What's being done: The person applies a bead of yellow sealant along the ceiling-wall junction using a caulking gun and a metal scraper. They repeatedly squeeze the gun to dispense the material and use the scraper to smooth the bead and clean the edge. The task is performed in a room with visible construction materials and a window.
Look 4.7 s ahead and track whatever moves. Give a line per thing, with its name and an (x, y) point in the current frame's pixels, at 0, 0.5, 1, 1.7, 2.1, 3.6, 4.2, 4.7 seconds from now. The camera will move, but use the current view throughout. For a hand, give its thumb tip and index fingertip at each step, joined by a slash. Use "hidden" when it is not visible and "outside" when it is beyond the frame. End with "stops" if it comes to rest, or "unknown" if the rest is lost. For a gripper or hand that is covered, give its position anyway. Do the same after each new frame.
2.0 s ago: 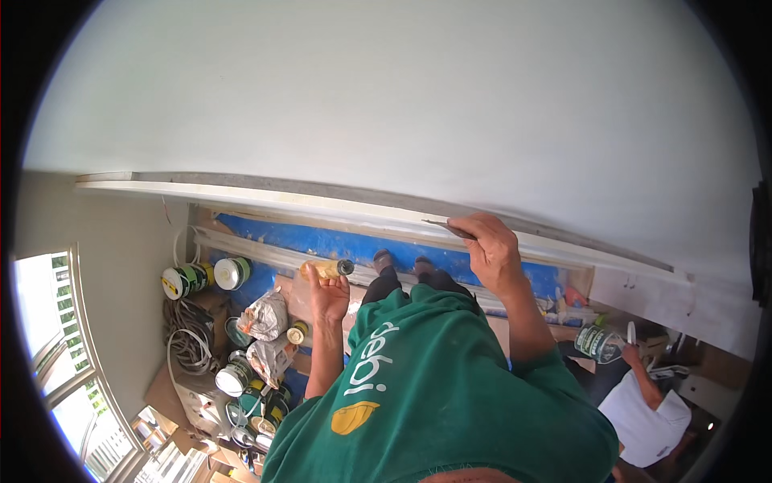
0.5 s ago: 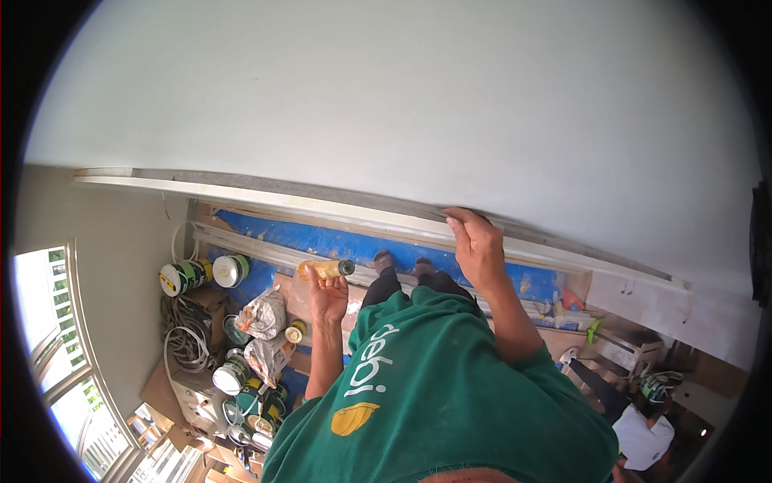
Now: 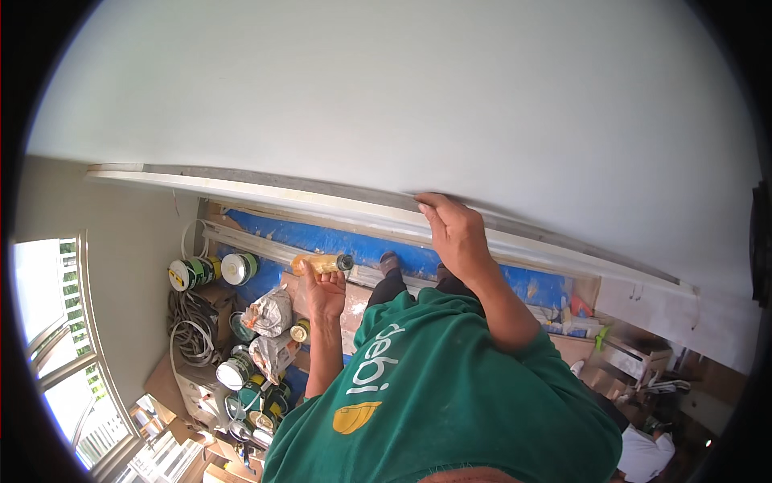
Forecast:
plastic bottle of yellow glue: (322, 263) (348, 293) (414, 351) (414, 353) (419, 357) (415, 347) (397, 336) (386, 302)
dark flat scraper: (422, 199) (476, 263) (478, 292) (477, 300) (478, 299) (477, 298) (474, 295) (500, 254)
left hand: (305, 262)/(317, 259) (327, 302)/(338, 284) (431, 356)/(388, 339) (432, 348)/(397, 340) (432, 357)/(403, 343) (419, 351)/(403, 334) (399, 339)/(387, 326) (368, 304)/(377, 292)
right hand: (423, 205)/(422, 199) (485, 266)/(479, 259) (484, 291)/(474, 286) (480, 301)/(470, 297) (481, 299)/(471, 296) (481, 300)/(467, 295) (475, 296)/(463, 291) (506, 258)/(493, 249)

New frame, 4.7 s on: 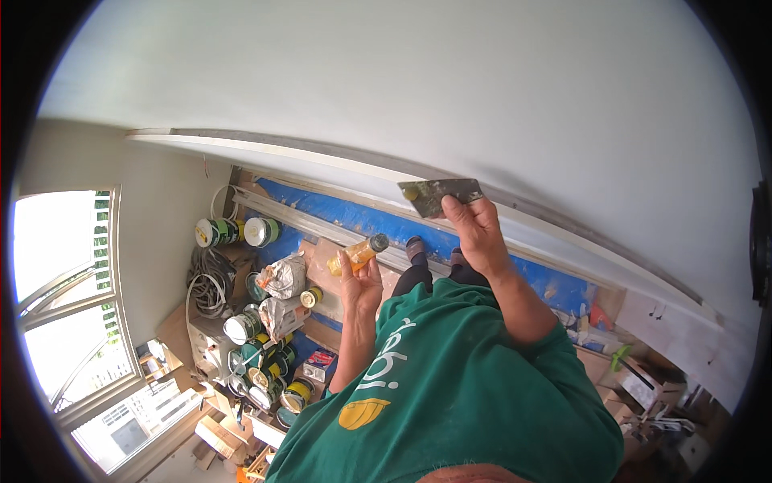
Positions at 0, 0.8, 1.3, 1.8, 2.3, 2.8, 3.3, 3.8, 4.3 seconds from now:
plastic bottle of yellow glue: (358, 255) (349, 244) (343, 238) (338, 239) stops
dark flat scraper: (439, 196) (429, 173) (427, 166) (408, 168) (395, 162) (393, 160) (405, 164) (432, 175) (366, 153)
right hand: (444, 199)/(434, 190) (435, 176)/(436, 168) (428, 173)/(430, 164) (409, 170)/(410, 162) (395, 165)/(395, 157) (391, 164)/(393, 156) (406, 168)/(408, 161) (434, 179)/(440, 174) (365, 161)/(370, 154)

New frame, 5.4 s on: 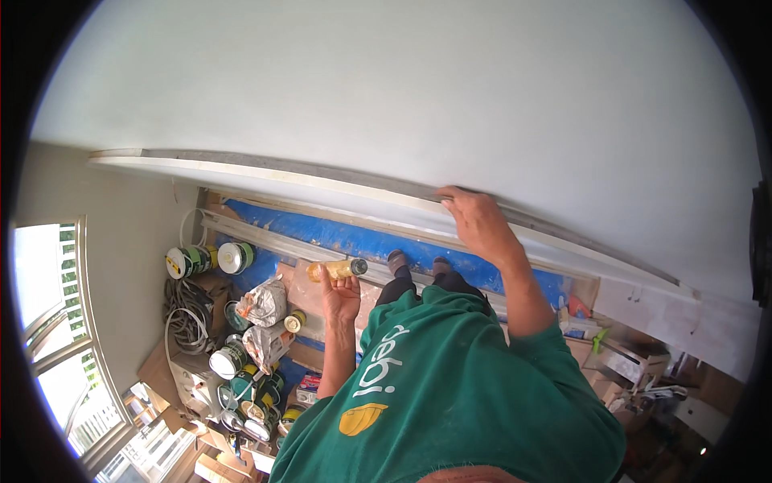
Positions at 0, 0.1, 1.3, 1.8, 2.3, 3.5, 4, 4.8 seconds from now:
plastic bottle of yellow glue: (338, 269) (337, 268) (333, 266) (333, 268) (427, 314) (442, 324) (442, 318) (448, 319)
dark flat scraper: (446, 198) (474, 205) (410, 189) (441, 249) (478, 272) (500, 280) (502, 278) (509, 280)
left hand: (318, 269)/(336, 263) (318, 268)/(335, 262) (314, 265)/(326, 262) (317, 268)/(327, 259) (451, 307)/(413, 292) (457, 317)/(434, 308) (456, 314)/(431, 304) (457, 317)/(437, 306)
right hand: (448, 201)/(442, 193) (475, 208)/(469, 200) (416, 194)/(416, 188) (453, 253)/(445, 246) (481, 274)/(471, 266) (502, 277)/(503, 289) (508, 277)/(498, 276) (512, 278)/(506, 282)

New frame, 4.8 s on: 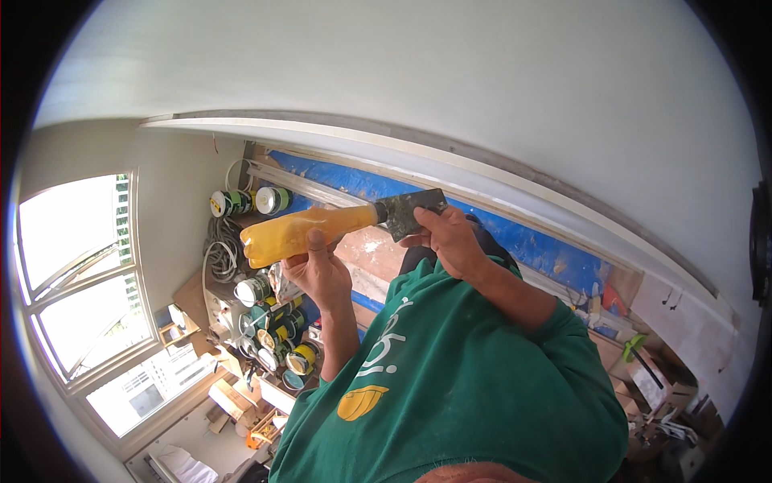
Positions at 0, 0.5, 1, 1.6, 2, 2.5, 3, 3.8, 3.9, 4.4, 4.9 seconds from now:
plastic bottle of yellow glue: (309, 231) (310, 232) (313, 232) (311, 229) (313, 230) (331, 230) (347, 231) (346, 207) (344, 205) (339, 199) (269, 146)
dark flat scraper: (413, 211) (414, 212) (415, 211) (416, 209) (414, 209) (412, 209) (396, 231) (401, 135) (396, 134) (401, 135) (405, 162)
left hand: (315, 229)/(304, 217) (317, 231)/(305, 220) (320, 229)/(309, 219) (315, 228)/(306, 216) (312, 230)/(307, 219) (337, 230)/(330, 222) (349, 231)/(348, 225) (327, 204)/(345, 201) (325, 203)/(344, 199) (317, 195)/(338, 193) (235, 156)/(263, 135)

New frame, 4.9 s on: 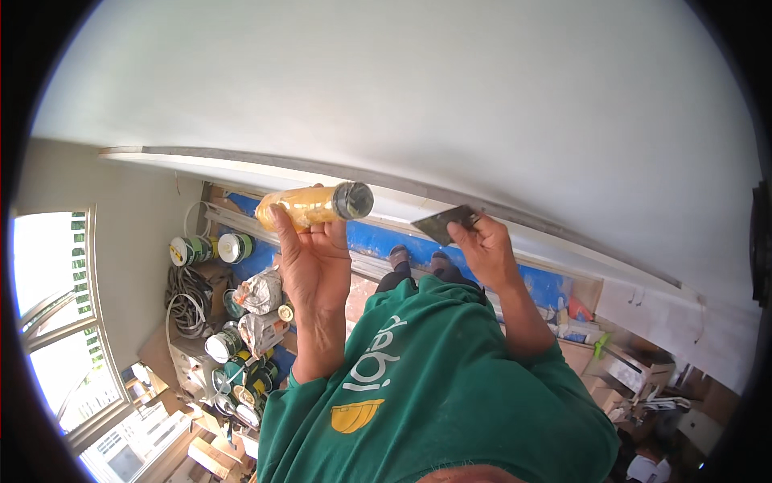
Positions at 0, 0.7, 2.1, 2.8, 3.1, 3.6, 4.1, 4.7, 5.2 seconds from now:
plastic bottle of yellow glue: (311, 206) (347, 265) (352, 261) (345, 258) (343, 257) (341, 256) (338, 259) (336, 261) (338, 268)
dark flat scraper: (445, 223) (428, 240) (437, 193) (421, 191) (423, 188) (406, 183) (380, 184) (359, 173) (445, 189)
left hand: (270, 216)/(298, 191) (330, 266)/(346, 260) (332, 259)/(350, 254) (324, 255)/(340, 251) (322, 254)/(339, 250) (321, 253)/(338, 249) (317, 257)/(334, 253) (317, 259)/(336, 255) (319, 267)/(334, 261)
right hand: (451, 229)/(451, 222) (439, 257)/(429, 241) (444, 195)/(446, 187) (427, 196)/(430, 190) (426, 191)/(428, 183) (408, 186)/(408, 179) (386, 183)/(387, 174) (374, 183)/(374, 182) (453, 195)/(462, 205)

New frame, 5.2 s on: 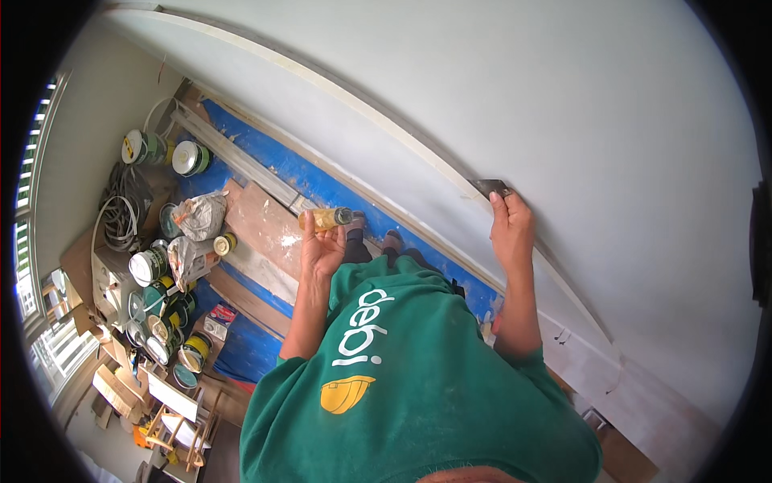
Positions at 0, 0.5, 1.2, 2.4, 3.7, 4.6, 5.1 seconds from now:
plastic bottle of yellow glue: (326, 220) (328, 223) (331, 217) (331, 211) (426, 298) (487, 328) (482, 328)
dark flat scraper: (489, 188) (502, 200) (470, 217) (460, 168) (471, 289) (500, 300) (498, 298)
left hand: (306, 212)/(323, 211) (306, 216)/(326, 217) (308, 210)/(328, 211) (311, 200)/(331, 204) (436, 304)/(417, 277) (503, 327)/(485, 309) (495, 327)/(477, 309)
right hand: (495, 198)/(496, 209) (502, 205)/(503, 193) (493, 221)/(490, 212) (476, 175)/(475, 179) (479, 293)/(470, 280) (507, 297)/(500, 295) (504, 297)/(496, 293)

